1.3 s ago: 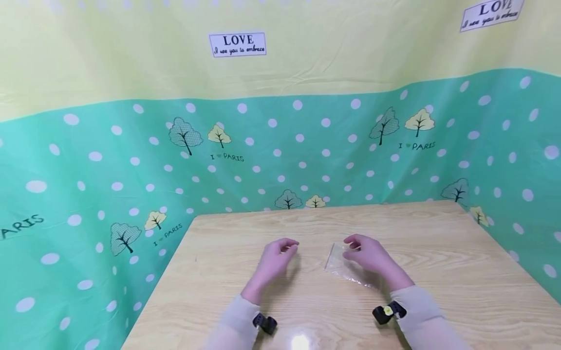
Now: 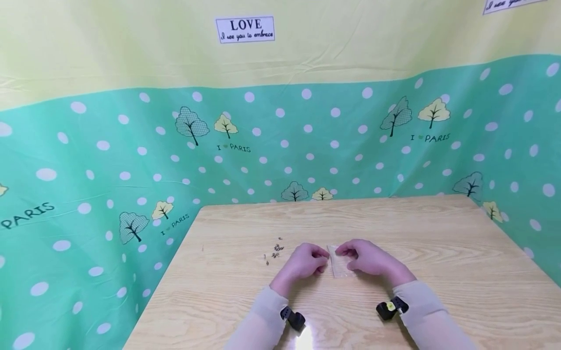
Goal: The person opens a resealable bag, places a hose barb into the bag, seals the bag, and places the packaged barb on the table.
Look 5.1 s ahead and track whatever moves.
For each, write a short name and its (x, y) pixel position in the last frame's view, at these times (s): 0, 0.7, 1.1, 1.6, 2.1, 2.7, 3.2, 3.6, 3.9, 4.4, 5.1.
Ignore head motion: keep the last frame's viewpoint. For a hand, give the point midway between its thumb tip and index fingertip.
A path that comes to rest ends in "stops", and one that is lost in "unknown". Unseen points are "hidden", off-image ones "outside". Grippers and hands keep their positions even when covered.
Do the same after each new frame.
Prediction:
left hand: (326, 262) (327, 266) (328, 266) (328, 267) (325, 262) (325, 271) (328, 272) (325, 273) stops
right hand: (340, 264) (337, 268) (329, 270) (333, 270) stops

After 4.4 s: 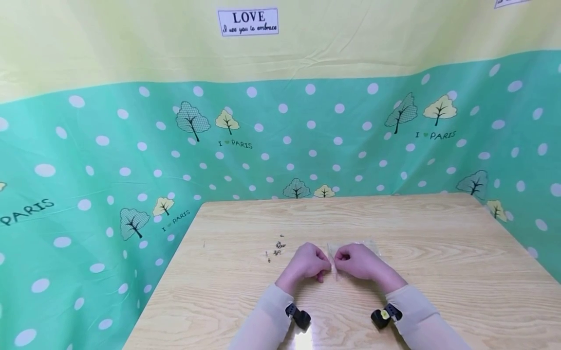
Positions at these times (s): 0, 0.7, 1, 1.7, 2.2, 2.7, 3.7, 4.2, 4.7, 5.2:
left hand: (326, 272) (323, 273) (322, 270) (330, 265) (327, 261) (333, 267) (333, 268) (335, 266) stops

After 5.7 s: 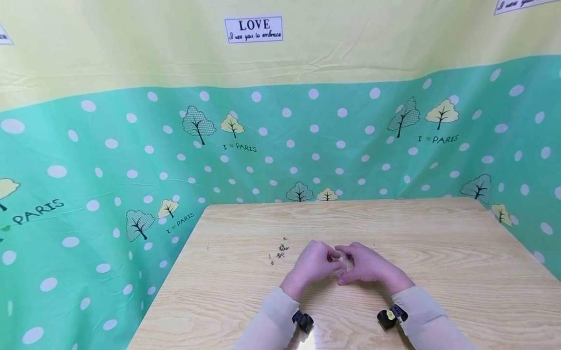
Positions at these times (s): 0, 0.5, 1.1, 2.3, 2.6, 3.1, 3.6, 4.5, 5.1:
clear resealable plastic bag: (347, 263) (346, 262) (345, 263) (340, 264) (341, 264) (341, 263) (341, 264) (340, 263) (335, 266)
left hand: (342, 266) (343, 275) (337, 266) (330, 264) (329, 267) (333, 263) (335, 267) (334, 263) (314, 251)

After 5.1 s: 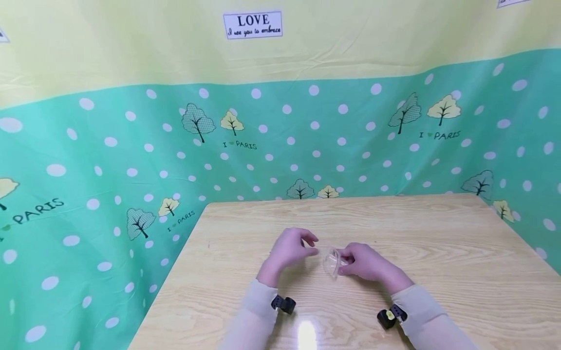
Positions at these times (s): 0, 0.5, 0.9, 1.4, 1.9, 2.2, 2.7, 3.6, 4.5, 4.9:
left hand: (315, 248) (275, 243) (266, 258) (269, 265) (269, 266) (270, 266) (269, 267) (269, 264) (270, 261) (276, 258)

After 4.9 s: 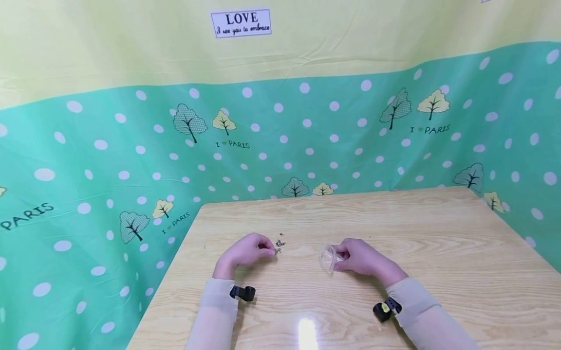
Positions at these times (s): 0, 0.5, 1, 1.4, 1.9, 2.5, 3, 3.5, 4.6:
small metal hose barb: (274, 253) (289, 251) (308, 253) (320, 254) (327, 254) hidden hidden hidden hidden
left hand: (271, 256) (285, 254) (305, 255) (317, 256) (323, 257) (325, 257) (319, 252) (311, 248) (270, 252)

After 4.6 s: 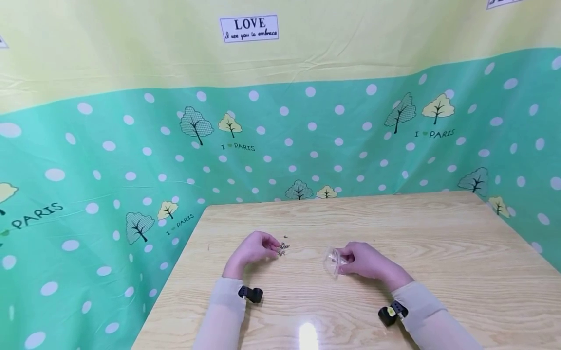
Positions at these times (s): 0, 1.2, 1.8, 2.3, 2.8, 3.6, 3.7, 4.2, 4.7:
small metal hose barb: hidden hidden (280, 254) (281, 255) (280, 256) (278, 254) (278, 253) (287, 250) (302, 252)
left hand: (275, 254) (276, 258) (275, 259) (275, 260) (275, 260) (274, 257) (275, 256) (283, 252) (299, 256)

